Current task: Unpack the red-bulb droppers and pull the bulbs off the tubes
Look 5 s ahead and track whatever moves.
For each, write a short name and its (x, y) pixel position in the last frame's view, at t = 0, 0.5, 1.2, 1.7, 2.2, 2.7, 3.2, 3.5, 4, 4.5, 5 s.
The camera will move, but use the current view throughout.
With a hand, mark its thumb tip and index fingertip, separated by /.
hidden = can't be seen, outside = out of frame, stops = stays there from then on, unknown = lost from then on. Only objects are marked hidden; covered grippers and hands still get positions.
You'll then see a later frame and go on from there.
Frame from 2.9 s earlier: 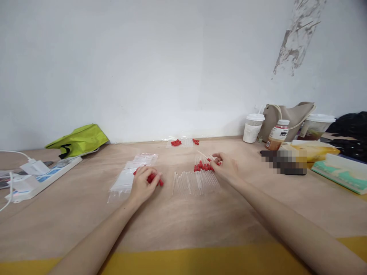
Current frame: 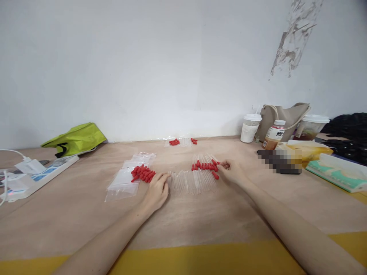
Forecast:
red rubber bulb: hidden (217, 165) (194, 185) (190, 192) (197, 190) (224, 166) (220, 174) stops
clear dropper tube: hidden (212, 158) (185, 185) (183, 192) (180, 189) (166, 175) (169, 182) hidden hidden hidden hidden
red rubber bulb: hidden hidden hidden hidden hidden hidden hidden hidden (221, 166) (221, 165) (194, 182)
clear dropper tube: hidden hidden hidden hidden hidden hidden hidden hidden hidden (214, 159) (184, 179)
left hand: (165, 181)/(172, 176) (147, 173)/(155, 170) (180, 188)/(185, 181) (182, 192)/(184, 192) (173, 189)/(176, 188) (163, 177)/(168, 173) (172, 184)/(172, 184) (174, 193)/(172, 183) (165, 192)/(170, 183) (163, 183)/(167, 179) (176, 185)/(181, 176)
right hand: (218, 166)/(219, 169) (213, 161)/(216, 165) (199, 185)/(198, 186) (193, 192)/(193, 192) (201, 188)/(199, 189) (225, 169)/(225, 167) (219, 173)/(222, 175) (221, 172)/(223, 175) (225, 167)/(226, 170) (222, 163)/(222, 165) (201, 181)/(199, 182)

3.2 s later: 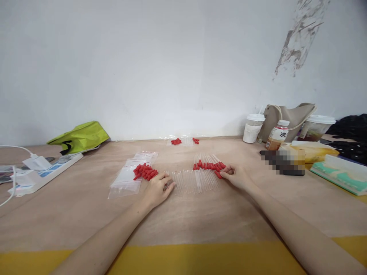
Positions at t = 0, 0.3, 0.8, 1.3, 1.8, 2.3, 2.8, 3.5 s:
red rubber bulb: hidden hidden (223, 166) (223, 165) (195, 181) (194, 188) (201, 188) (224, 173)
clear dropper tube: hidden hidden hidden (216, 159) (185, 178) (185, 189) (182, 189) (164, 171)
left hand: (174, 183)/(174, 183) (175, 191)/(174, 181) (167, 190)/(172, 181) (165, 182)/(169, 177) (177, 184)/(183, 175) (184, 188)/(186, 188) (181, 189)/(183, 189) (161, 175)/(166, 170)
right hand: (221, 172)/(224, 175) (223, 172)/(224, 175) (227, 167)/(228, 170) (224, 163)/(224, 165) (202, 180)/(201, 181) (194, 189)/(193, 188) (202, 189)/(200, 191) (225, 174)/(229, 173)

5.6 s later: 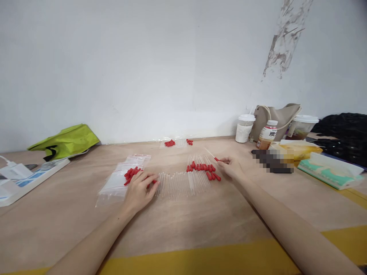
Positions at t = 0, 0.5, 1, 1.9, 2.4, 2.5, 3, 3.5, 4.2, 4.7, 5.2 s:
red rubber bulb: (218, 160) (191, 188) (191, 198) (218, 177) (218, 174) (219, 174) hidden hidden hidden hidden hidden
clear dropper tube: (209, 153) (181, 190) (183, 198) (163, 178) hidden hidden hidden hidden hidden hidden hidden
red rubber bulb: hidden hidden hidden hidden hidden hidden (214, 167) (218, 162) (188, 192) (187, 198) (206, 174)
clear dropper tube: hidden hidden hidden hidden hidden hidden (208, 160) (214, 154) (180, 193) (180, 198) (160, 175)
left hand: (157, 182)/(159, 178) (179, 192)/(182, 189) (177, 198)/(180, 198) (164, 180)/(167, 183) (173, 205)/(172, 185) (173, 202)/(172, 183) (170, 192)/(170, 182) (166, 187)/(169, 180) (177, 194)/(181, 191) (177, 198)/(178, 198) (158, 183)/(162, 181)
right hand: (217, 162)/(217, 162) (193, 189)/(190, 188) (193, 199)/(191, 201) (217, 177)/(220, 175) (214, 179)/(216, 173) (214, 179)/(217, 173) (212, 166)/(219, 169) (214, 160)/(219, 164) (191, 191)/(188, 190) (192, 197)/(191, 199) (205, 182)/(201, 180)

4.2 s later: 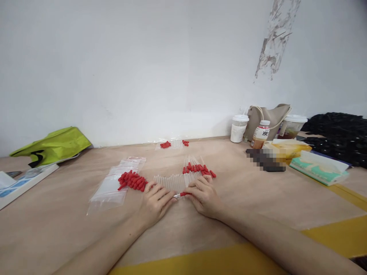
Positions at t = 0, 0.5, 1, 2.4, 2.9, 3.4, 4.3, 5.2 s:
red rubber bulb: (185, 194) (184, 200) (203, 175) (213, 173) hidden hidden hidden hidden
clear dropper tube: (176, 196) (177, 201) (156, 178) (153, 187) hidden hidden hidden hidden
red rubber bulb: hidden hidden hidden hidden (203, 167) (202, 168) (175, 202) (153, 179)
clear dropper tube: hidden hidden hidden hidden hidden (202, 157) (184, 201) (200, 173)
left hand: (174, 197)/(177, 194) (173, 201)/(174, 201) (154, 187)/(158, 184) (155, 187)/(155, 184) (153, 185)/(154, 184) (156, 187)/(158, 184) (171, 203)/(174, 203) (150, 184)/(155, 176)
right hand: (188, 194)/(184, 192) (189, 199)/(187, 202) (201, 183)/(197, 181) (216, 167)/(216, 168) (198, 162)/(202, 160) (198, 158)/(201, 159) (190, 199)/(189, 201) (202, 175)/(199, 174)

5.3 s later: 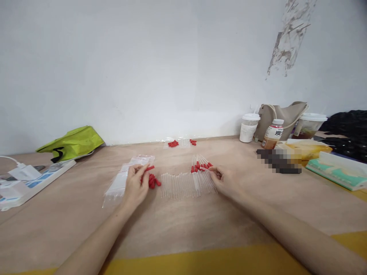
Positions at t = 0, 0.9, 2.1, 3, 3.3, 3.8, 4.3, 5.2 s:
red rubber bulb: (150, 168) (138, 174) hidden hidden hidden hidden hidden hidden
clear dropper tube: (206, 170) (202, 183) hidden hidden hidden hidden hidden hidden
red rubber bulb: hidden hidden hidden (186, 193) (184, 192) (170, 193) (143, 166) (118, 175)
clear dropper tube: hidden hidden hidden (196, 191) (193, 192) (204, 188) (192, 174) (190, 184)
left hand: (147, 172)/(152, 164) (146, 173)/(146, 172) (182, 200)/(182, 193) (185, 195)/(187, 188) (182, 194)/(183, 193) (171, 196)/(174, 198) (142, 169)/(143, 160) (125, 171)/(124, 174)
right hand: (212, 171)/(208, 170) (203, 181)/(204, 180) unknown

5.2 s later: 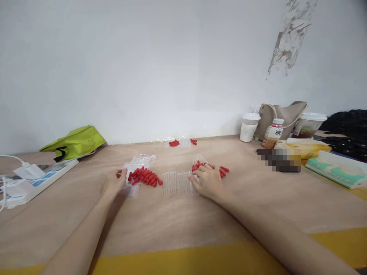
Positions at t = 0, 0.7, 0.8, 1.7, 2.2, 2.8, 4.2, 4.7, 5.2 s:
red rubber bulb: hidden hidden hidden (209, 163) (186, 188) (185, 199) (121, 174) hidden hidden
clear dropper tube: hidden hidden hidden (208, 154) (197, 187) (194, 198) (206, 180) hidden hidden
left hand: (127, 170)/(126, 173) (127, 166)/(125, 169) (131, 166)/(127, 170) (162, 178)/(161, 179) (188, 190)/(189, 188) (182, 198)/(186, 199) (128, 170)/(128, 173) (158, 175)/(158, 175) (177, 191)/(178, 191)
right hand: (191, 175)/(194, 175) (206, 163)/(207, 162) (207, 163)/(207, 162) (206, 155)/(204, 156) (201, 187)/(199, 186) (202, 198)/(201, 200) (206, 178)/(208, 178) (216, 161)/(216, 159) unknown

